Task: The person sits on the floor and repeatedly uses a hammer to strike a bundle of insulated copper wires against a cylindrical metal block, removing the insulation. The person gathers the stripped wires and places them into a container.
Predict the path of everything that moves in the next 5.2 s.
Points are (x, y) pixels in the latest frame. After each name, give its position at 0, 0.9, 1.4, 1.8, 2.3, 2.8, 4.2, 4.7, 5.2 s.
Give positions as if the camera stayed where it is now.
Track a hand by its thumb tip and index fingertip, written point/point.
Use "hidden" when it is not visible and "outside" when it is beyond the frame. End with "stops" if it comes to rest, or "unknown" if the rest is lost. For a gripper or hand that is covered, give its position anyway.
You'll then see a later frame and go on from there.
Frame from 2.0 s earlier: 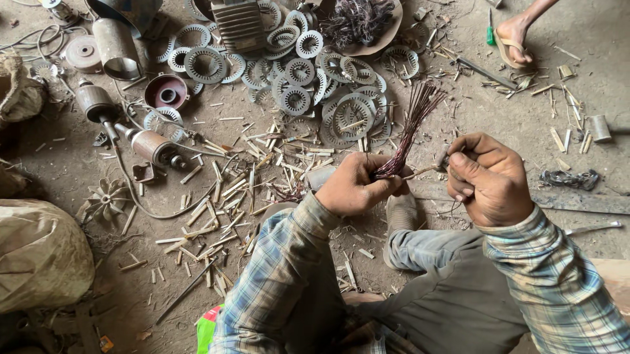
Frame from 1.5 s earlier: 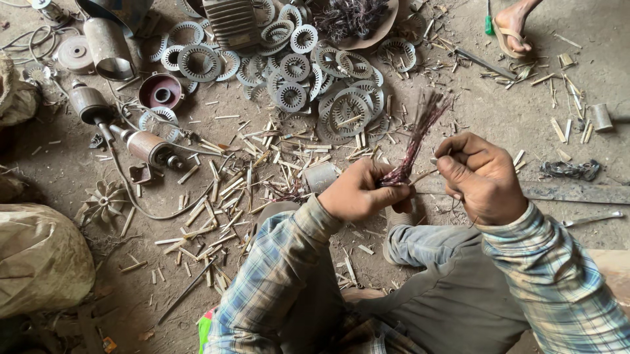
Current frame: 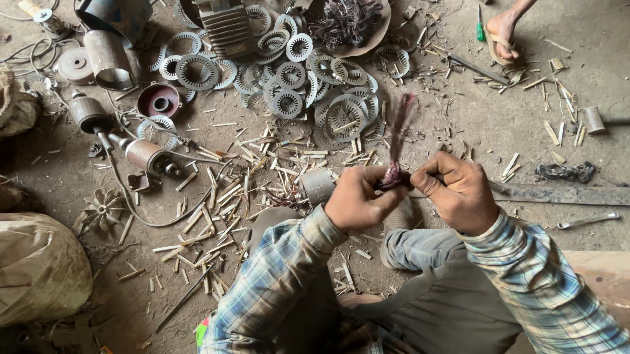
bundle of copper wires: (394, 167) (408, 172) (411, 165) (406, 161) (358, 143) (388, 165) (320, 157) (316, 197) (322, 196)
hammer: (495, 186) (495, 186) (495, 186) (495, 186) (495, 186) (495, 186) (495, 186) (495, 186) (412, 131)
left hand: (404, 190)/(409, 184) (404, 199)/(401, 187) (411, 190)/(405, 170) (407, 185)/(399, 168) (368, 170)/(383, 150) (392, 190)/(392, 181) (316, 177)/(310, 183) (314, 209)/(313, 209) (318, 208)/(316, 206)
right hand: (415, 178)/(416, 182) (418, 179)/(424, 184) (429, 172)/(436, 177) (433, 169)/(439, 176) (450, 145)/(445, 153) (435, 154)/(432, 163) (392, 173)/(387, 163) (432, 181)/(437, 171) (439, 184)/(443, 176)

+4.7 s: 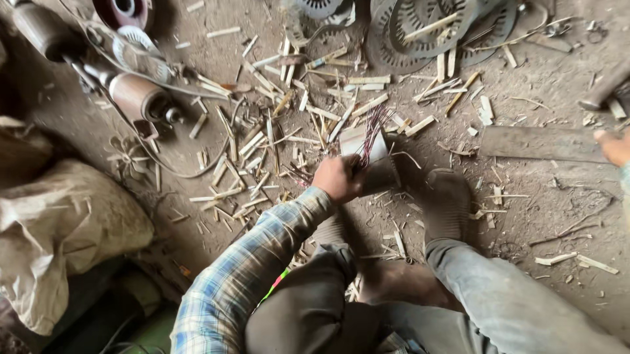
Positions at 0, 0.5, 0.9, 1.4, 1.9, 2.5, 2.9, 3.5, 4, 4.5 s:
bundle of copper wires: (365, 152) (373, 152) (377, 154) (377, 154) (381, 155) (377, 153) (373, 149) (389, 176) (377, 175) (393, 189)
hammer: (612, 103) (618, 106) (618, 105) (490, 150) (444, 145) (494, 151) (457, 150) (487, 119) stops
left hand: (361, 173)/(360, 169) (367, 171)/(364, 165) (370, 173)/(368, 165) (372, 171)/(369, 163) (372, 173)/(371, 168) (370, 171)/(367, 164) (366, 170)/(370, 160) (386, 199)/(391, 195) (382, 195)/(381, 198) (394, 209)/(392, 213)
right hand: (574, 121)/(593, 100) (585, 126)/(603, 109) (598, 127)/(614, 115) (495, 161)/(497, 150) (448, 164)/(450, 150) (487, 170)/(483, 153) (456, 164)/(475, 137) (418, 181)/(417, 176) (417, 183)/(415, 179) (399, 201)/(400, 196)

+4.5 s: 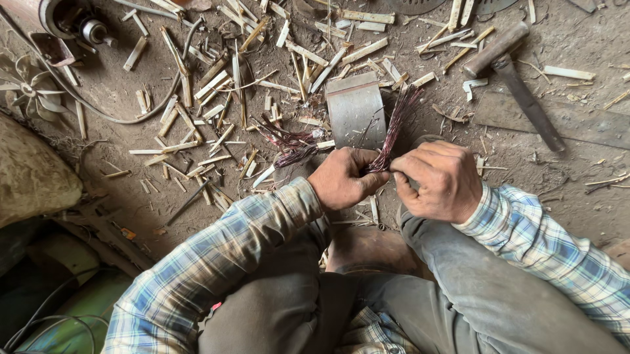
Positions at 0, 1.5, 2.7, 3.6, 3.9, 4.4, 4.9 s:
bundle of copper wires: (385, 155) (349, 157) (356, 131) (355, 127) (357, 126) (359, 122) (360, 119)
hammer: (512, 81) (512, 81) (517, 69) (407, 145) (402, 139) (415, 131) (438, 134)
left hand: (384, 178)/(381, 182) (356, 182)/(356, 186) (342, 157)/(343, 129) (345, 150)/(345, 132) (347, 150)/(345, 133) (347, 146)/(346, 132) (351, 143)/(350, 126)
right hand: (396, 170)/(398, 165) (412, 163)/(415, 157) (523, 103)/(538, 86) (425, 155)/(416, 122) (422, 154)/(412, 122) (440, 155)/(433, 123) (445, 145)/(445, 113)

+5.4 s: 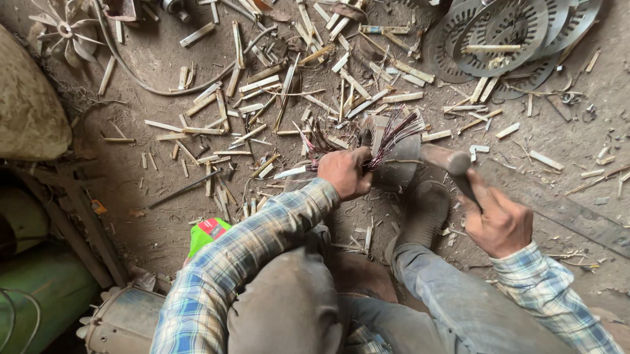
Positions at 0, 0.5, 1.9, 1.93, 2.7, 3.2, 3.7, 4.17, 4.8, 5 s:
bundle of copper wires: (380, 153) (374, 138) (615, 345) (615, 345) outside outside (533, 345) outside outside outside
hammer: (456, 172) (521, 171) hidden hidden hidden hidden hidden hidden hidden hidden
left hand: (367, 174)/(368, 159) (365, 158)/(368, 139) outside outside outside outside outside outside outside outside
right hand: (460, 195)/(468, 168) (526, 191)/(540, 166) outside outside outside outside outside outside outside outside

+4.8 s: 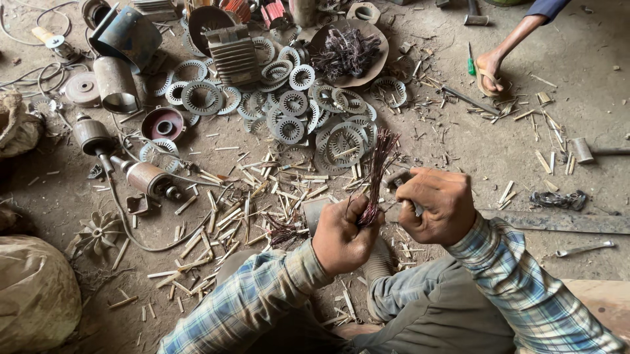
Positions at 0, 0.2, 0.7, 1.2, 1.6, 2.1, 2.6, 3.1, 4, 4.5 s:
bundle of copper wires: (372, 205) (373, 206) (334, 194) (359, 187) (351, 182) (356, 184) (316, 160) (311, 176) (298, 187) (284, 242)
hammer: (402, 184) (402, 184) (402, 184) (402, 184) (402, 184) (402, 184) (402, 184) (402, 184) (402, 184) (384, 174)
left hand: (379, 220)/(375, 224) (381, 221)/(378, 222) (350, 210)/(345, 214) (374, 200)/(369, 207) (365, 191)/(371, 192) (360, 178)/(376, 184) (325, 153)/(332, 167) (302, 155)/(318, 183) (312, 185)/(313, 192) (293, 235)/(293, 236)
right hand: (406, 197)/(400, 193) (407, 200)/(405, 195) (503, 139)/(493, 143) (406, 191)/(395, 180) (418, 166)/(411, 164) (376, 187)/(376, 184) (360, 197)/(349, 187) (357, 211)/(354, 213) (373, 220)/(367, 212) (403, 208)/(412, 189)

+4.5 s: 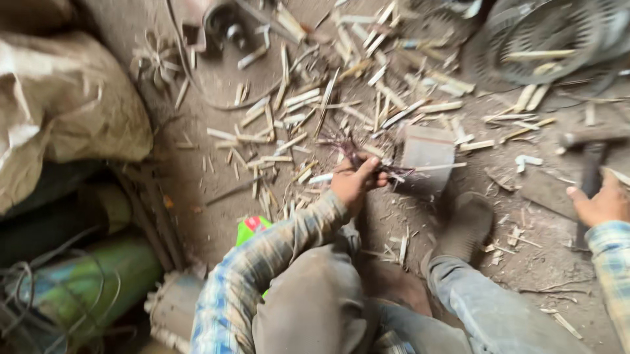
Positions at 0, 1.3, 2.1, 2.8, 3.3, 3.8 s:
bundle of copper wires: (358, 163) (366, 160) (361, 160) (364, 160) (367, 175) (364, 158)
hammer: (593, 165) (497, 202) (494, 185) (460, 166) (459, 178) (471, 169)
left hand: (373, 160)/(373, 159) (386, 159)/(388, 157) (377, 161)/(378, 158) (381, 166)/(378, 163) (385, 179)/(383, 174) (378, 161)/(380, 159)
right hand: (558, 180)/(602, 160) (502, 207)/(481, 183) (515, 200)/(517, 177) (492, 189)/(482, 165) (491, 196)/(480, 172) (508, 199)/(494, 177)

